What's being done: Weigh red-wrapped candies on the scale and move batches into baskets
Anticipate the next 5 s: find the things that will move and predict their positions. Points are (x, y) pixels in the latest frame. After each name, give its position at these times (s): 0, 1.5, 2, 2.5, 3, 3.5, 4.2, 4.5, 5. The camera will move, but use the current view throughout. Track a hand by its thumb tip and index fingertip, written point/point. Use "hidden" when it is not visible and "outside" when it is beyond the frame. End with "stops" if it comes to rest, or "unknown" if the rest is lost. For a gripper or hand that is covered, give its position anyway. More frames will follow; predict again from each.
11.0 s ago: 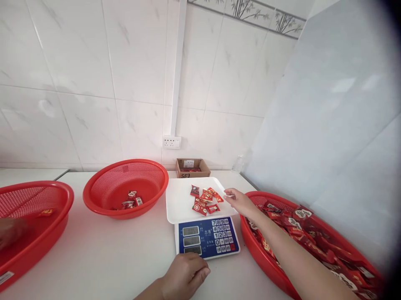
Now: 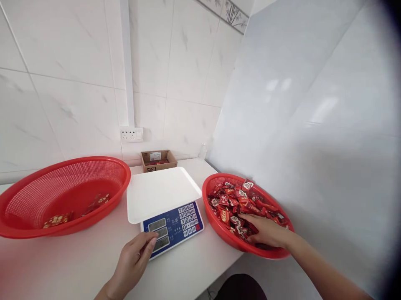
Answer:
red and white square candy packet: hidden hidden hidden hidden hidden hidden (215, 189) (175, 189) (173, 192)
small red and white candy: hidden hidden hidden hidden hidden hidden (220, 178) (184, 184) (181, 182)
right hand: (252, 238)/(238, 215) (245, 196)/(246, 197) (242, 204)/(242, 198) (237, 188)/(238, 187) (251, 216)/(242, 201) (255, 216)/(243, 205) (216, 176)/(215, 174) (181, 175)/(180, 173) (181, 182)/(175, 177)

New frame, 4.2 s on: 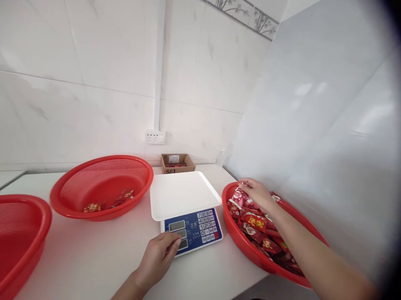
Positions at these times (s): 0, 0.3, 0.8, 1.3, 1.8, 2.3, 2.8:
red and white square candy packet: (237, 197) (196, 193) (193, 195) stops
small red and white candy: (243, 186) (204, 188) (201, 186) (211, 179) hidden hidden hidden
right hand: (239, 183)/(237, 181) (202, 179)/(200, 177) (201, 186)/(195, 180) (212, 181)/(207, 172) (271, 230)/(263, 210) (286, 225)/(275, 213) (279, 194)/(273, 189)

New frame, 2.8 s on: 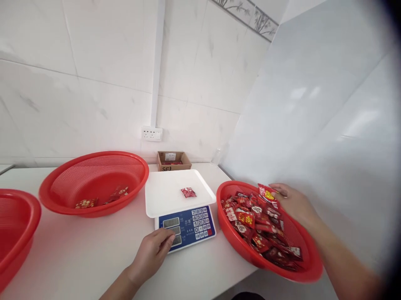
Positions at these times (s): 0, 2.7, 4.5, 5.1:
red candy packet with yellow label: (268, 196) (235, 208) stops
long red candy bar: hidden hidden (266, 214) (190, 189)
left hand: (173, 236)/(176, 239) (163, 230)/(167, 231) (170, 232)/(171, 234) (167, 232)/(171, 236)
right hand: (271, 192)/(265, 188) (189, 213)/(185, 200) (279, 217)/(273, 214) (200, 189)/(195, 187)

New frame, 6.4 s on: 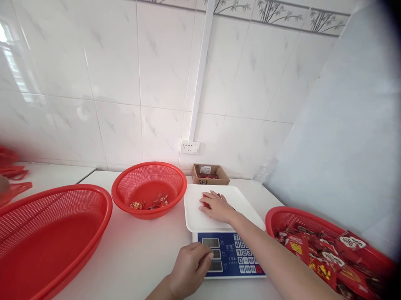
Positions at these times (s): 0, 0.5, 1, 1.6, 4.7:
red candy packet with pale lettering: hidden hidden outside (315, 240) (224, 217)
left hand: (209, 253)/(213, 260) (214, 258)/(217, 262) (217, 260)/(218, 262) (216, 260)/(219, 264) (209, 250)/(211, 255)
right hand: (200, 207)/(199, 203) (307, 243)/(298, 225) outside/(353, 299) (302, 240)/(299, 227) outside

